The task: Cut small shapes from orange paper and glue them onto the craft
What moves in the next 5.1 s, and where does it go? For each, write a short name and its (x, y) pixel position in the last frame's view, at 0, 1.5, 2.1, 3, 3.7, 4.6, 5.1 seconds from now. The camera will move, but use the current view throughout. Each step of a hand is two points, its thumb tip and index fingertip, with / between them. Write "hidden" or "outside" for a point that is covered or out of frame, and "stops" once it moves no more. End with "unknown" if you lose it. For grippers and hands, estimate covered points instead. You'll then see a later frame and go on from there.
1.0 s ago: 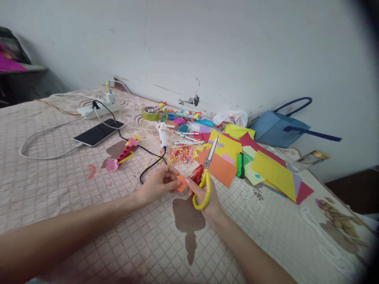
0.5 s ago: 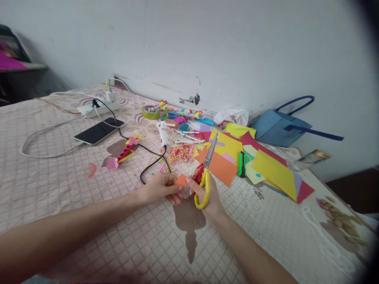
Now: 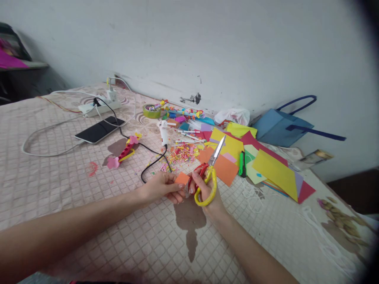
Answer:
scissors with red and yellow handles: (210, 167) (202, 169) (204, 169) (200, 170) (191, 177) (180, 185) (180, 184)
small orange paper piece: (182, 180) (180, 179) (182, 174) (183, 175) (171, 155) (167, 148) (166, 147)
left hand: (187, 187)/(185, 191) (183, 175)/(177, 179) (182, 177)/(176, 180) (181, 174)/(175, 179) (167, 157)/(168, 158) (163, 151)/(163, 151) (163, 151)/(163, 150)
right hand: (193, 173)/(194, 176) (184, 181)/(189, 179) (187, 178)/(193, 178) (184, 181)/(192, 178) (197, 178)/(181, 188) (191, 180)/(173, 201) (191, 180)/(173, 201)

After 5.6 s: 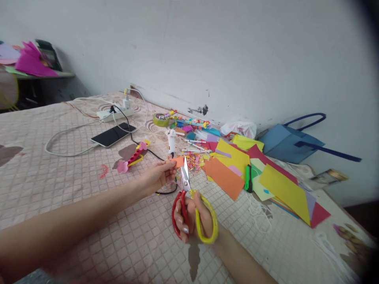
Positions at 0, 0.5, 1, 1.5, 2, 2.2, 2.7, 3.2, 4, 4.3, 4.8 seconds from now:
scissors with red and yellow handles: (188, 192) (189, 191) (190, 192) (190, 193) (199, 186) (209, 175) (216, 172) stops
small orange paper piece: (179, 162) (179, 163) (179, 162) (179, 161) (180, 162) (186, 175) (186, 189) (189, 191) (192, 195) (190, 194) (189, 189)
left hand: (176, 164)/(175, 165) (177, 165)/(175, 167) (179, 163)/(174, 166) (179, 163)/(175, 165) (179, 166)/(175, 168) (184, 175)/(178, 178) (187, 185)/(185, 189) (190, 186)/(185, 187) (189, 195)/(195, 194) (190, 195)/(191, 196) (189, 192)/(184, 191)
right hand: (197, 190)/(179, 209) (197, 192)/(182, 208) (197, 193)/(183, 210) (199, 193)/(184, 211) (206, 188)/(191, 204) (209, 178)/(203, 189) (216, 178)/(217, 175) (191, 190)/(193, 197) (194, 188)/(194, 193) (193, 189)/(193, 194) (197, 186)/(192, 194)

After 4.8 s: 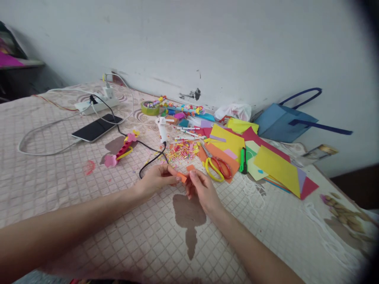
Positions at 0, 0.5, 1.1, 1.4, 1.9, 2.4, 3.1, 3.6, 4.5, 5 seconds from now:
left hand: (182, 180)/(178, 179) (184, 180)/(180, 181) (184, 179)/(179, 182) (184, 180)/(179, 183) (183, 177)/(178, 181) (184, 179)/(179, 182) (184, 180)/(179, 184) (185, 183)/(181, 186) (186, 189)/(181, 191) (183, 178)/(178, 185)
right hand: (189, 174)/(186, 181) (185, 178)/(185, 182) stops

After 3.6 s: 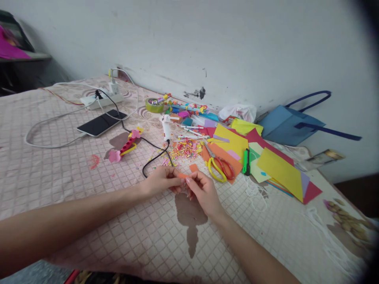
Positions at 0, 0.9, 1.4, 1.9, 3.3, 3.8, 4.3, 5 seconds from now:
small orange paper piece: (184, 176) (181, 180) (184, 174) (185, 189) (178, 194) stops
small orange paper piece: (194, 168) (194, 168) (194, 168) (195, 168) (185, 177) (185, 180) (186, 178) (184, 176)
left hand: (188, 182)/(184, 184) (189, 188)/(184, 189) (187, 176)/(181, 184) (183, 183)/(174, 185) (180, 180)/(185, 176) (178, 182)/(185, 180) (187, 180)/(183, 181) (184, 175)/(180, 177)
right hand: (187, 178)/(188, 184) (186, 180)/(187, 187) (186, 178)/(188, 184) (198, 172)/(197, 170) (190, 181)/(188, 171) (193, 173)/(189, 177) (189, 176)/(190, 180) (187, 178)/(187, 181)

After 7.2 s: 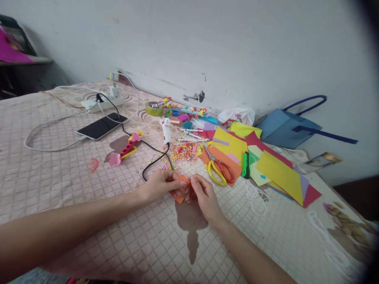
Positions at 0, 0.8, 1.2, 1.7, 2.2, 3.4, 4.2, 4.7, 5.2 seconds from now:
left hand: (188, 184)/(182, 189) (187, 182)/(183, 182) (187, 181)/(183, 184) (186, 181)/(182, 183) (185, 180)/(181, 181) (186, 181)/(181, 175) (187, 181)/(182, 179) (190, 187)/(186, 190) (189, 187)/(184, 191)
right hand: (192, 178)/(188, 190) (189, 180)/(188, 188) (190, 179)/(188, 188) (186, 183)/(187, 189) (186, 184)/(185, 190) (187, 182)/(186, 190) (187, 183)/(187, 190) (188, 182)/(188, 191) (192, 178)/(188, 192)

